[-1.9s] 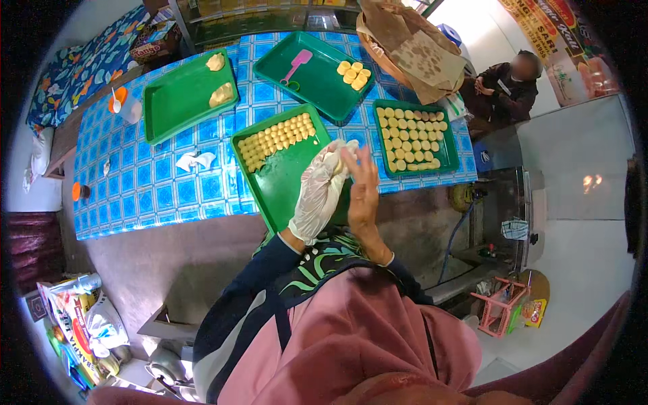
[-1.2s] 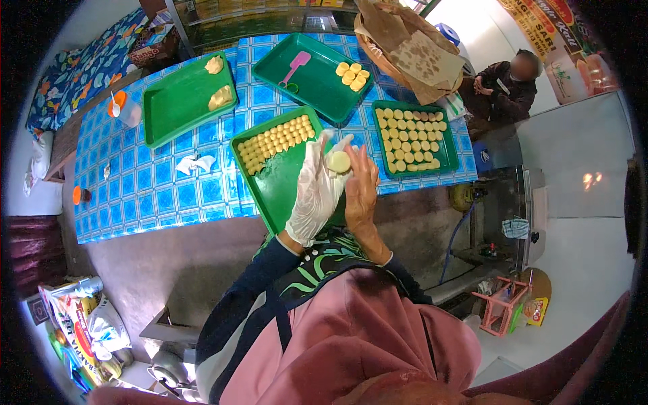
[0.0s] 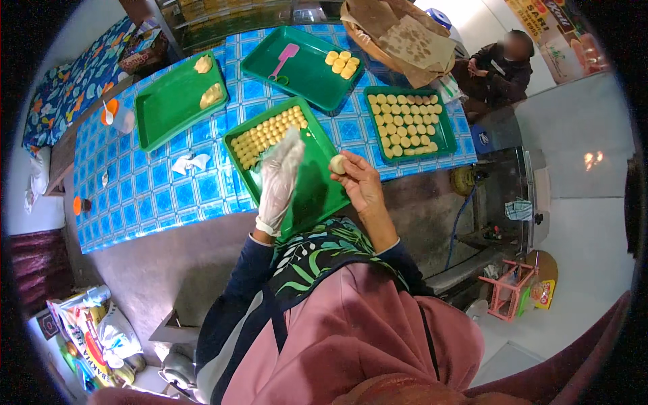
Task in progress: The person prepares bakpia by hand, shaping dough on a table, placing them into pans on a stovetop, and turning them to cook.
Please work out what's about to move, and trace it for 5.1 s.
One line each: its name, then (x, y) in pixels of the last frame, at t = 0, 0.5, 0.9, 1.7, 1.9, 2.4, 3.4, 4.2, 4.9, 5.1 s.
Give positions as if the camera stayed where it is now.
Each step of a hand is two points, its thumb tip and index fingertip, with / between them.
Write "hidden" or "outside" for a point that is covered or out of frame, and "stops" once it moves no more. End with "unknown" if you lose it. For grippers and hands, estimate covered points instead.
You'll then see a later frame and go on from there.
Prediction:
round pale dough piece: (338, 164) (329, 166) (323, 169) (319, 161) (319, 163) (317, 166) (324, 169) (308, 171) (348, 149) (343, 155)
left hand: (298, 150)/(291, 130) (322, 170)/(323, 159) (309, 165)/(317, 156) (312, 163)/(323, 152) (316, 160)/(324, 150) (318, 165)/(322, 158) (315, 162)/(325, 155) (277, 147)/(310, 137) (272, 146)/(310, 142) (294, 156)/(313, 154)
right hand: (348, 162)/(341, 156) (331, 166)/(333, 158) (328, 167)/(328, 158) (330, 168)/(329, 148) (324, 174)/(324, 153) (330, 174)/(325, 161) (349, 162)/(328, 159) (314, 195)/(305, 174) (355, 143)/(344, 138) (342, 153)/(344, 141)

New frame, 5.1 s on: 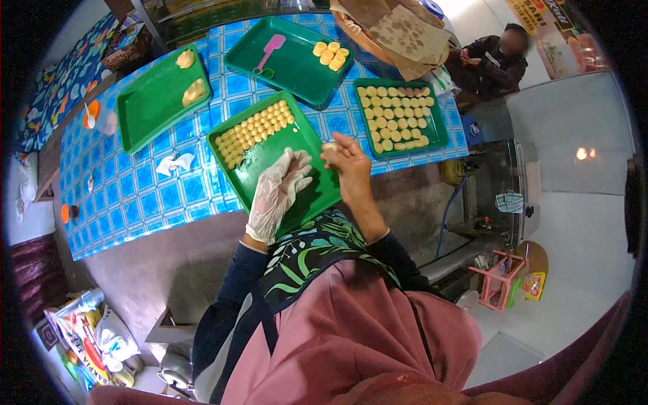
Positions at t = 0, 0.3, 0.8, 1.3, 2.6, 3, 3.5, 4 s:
round pale dough piece: (330, 150) (324, 155) hidden hidden (379, 130) (428, 127) hidden hidden
left hand: (279, 154)/(299, 150) (307, 156)/(314, 149) (226, 187)/(227, 177) (212, 231)/(215, 227) (255, 160)/(253, 146) (271, 151)/(278, 145) (318, 154)/(322, 151) (374, 246)/(370, 257)
right hand: (329, 149)/(331, 135) (319, 166)/(324, 134) (235, 194)/(223, 166) (220, 234)/(199, 221) (385, 128)/(389, 123) (430, 128)/(438, 121) (425, 130)/(429, 123) (346, 316)/(346, 314)

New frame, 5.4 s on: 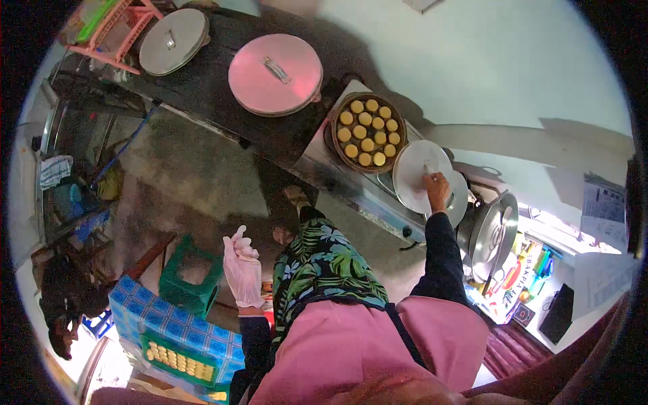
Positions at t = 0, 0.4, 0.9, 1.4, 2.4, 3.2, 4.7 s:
round aluminium pan lid: (275, 74) (275, 74) (391, 100) (412, 152) (310, 152) hidden hidden
left hand: (225, 238)/(242, 227) (211, 225)/(229, 213) (137, 211)/(151, 199) (171, 179)/(187, 172) (244, 203)/(251, 201) (236, 199)/(245, 195) (231, 196)/(239, 192)
right hand: (426, 177)/(433, 177) (317, 88)/(321, 85) (380, 107)/(392, 106) (420, 159)/(428, 162) (280, 155)/(281, 148) (274, 135)/(280, 140) (210, 122)/(210, 119)

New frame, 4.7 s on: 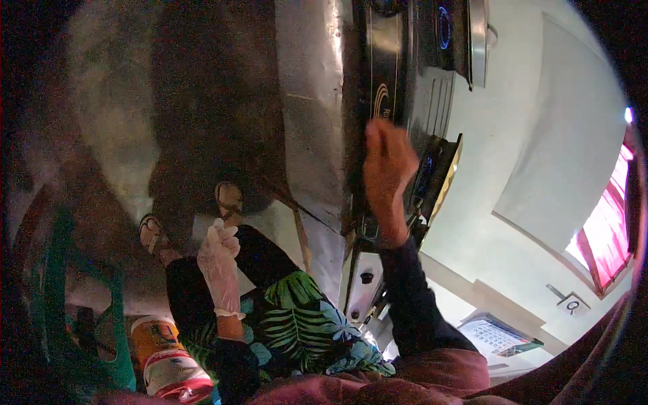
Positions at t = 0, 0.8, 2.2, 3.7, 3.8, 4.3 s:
black stove knob: (371, 230) (371, 230) hidden hidden hidden (373, 214)
right hand: (368, 126)/(373, 121) (376, 10)/(395, 1) (340, 100)/(351, 88) (362, 31)/(387, 20) (323, 134)/(338, 116) (366, 216)/(374, 231)

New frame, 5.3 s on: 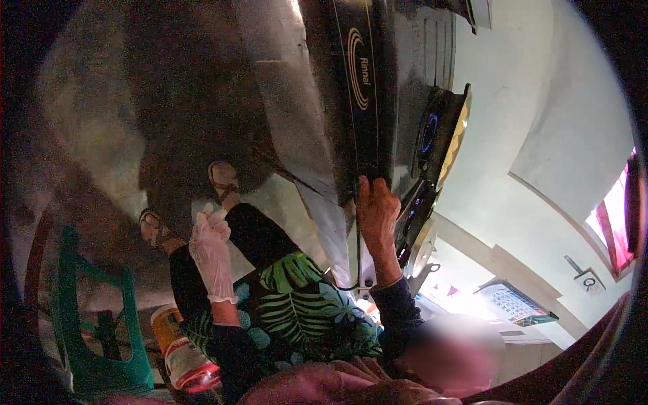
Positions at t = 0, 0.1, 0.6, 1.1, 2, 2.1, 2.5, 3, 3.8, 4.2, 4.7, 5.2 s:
black stove knob: (370, 175) (371, 174) (372, 175) (376, 176) (372, 196) (372, 196) (372, 196) (372, 196) hidden hidden hidden hidden
left hand: (199, 215)/(210, 207) (199, 213)/(210, 205) (198, 213)/(211, 207) (198, 215)/(210, 206) (187, 214)/(198, 199) (188, 212)/(199, 200) (187, 211)/(201, 201) (185, 211)/(198, 198) (187, 215)/(198, 205) (242, 325)/(234, 302) outside outside
right hand: (361, 179)/(371, 194) (362, 180)/(370, 191) (364, 180)/(372, 192) (369, 180)/(377, 196) outside outside outside outside outside (250, 260)/(246, 235) unknown

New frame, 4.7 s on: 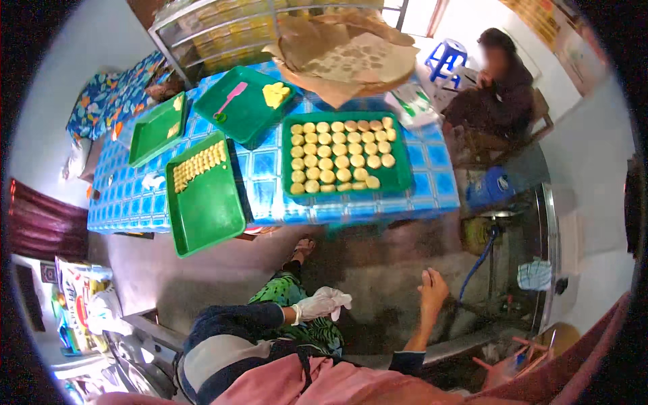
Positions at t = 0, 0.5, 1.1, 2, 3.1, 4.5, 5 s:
small wooden-handled spatula: hidden hidden hidden hidden hidden (448, 395) outside
left hand: (349, 297)/(346, 310) (311, 259)/(324, 247) (415, 302)/(407, 305) (510, 301)/(501, 306) (510, 301)/(501, 304) (470, 353)/(463, 351) outside
right hand: (425, 273)/(428, 270) (278, 211)/(278, 207) (464, 319)/(462, 318) (541, 359)/(542, 359) (529, 363)/(528, 366) (448, 388)/(450, 386) outside

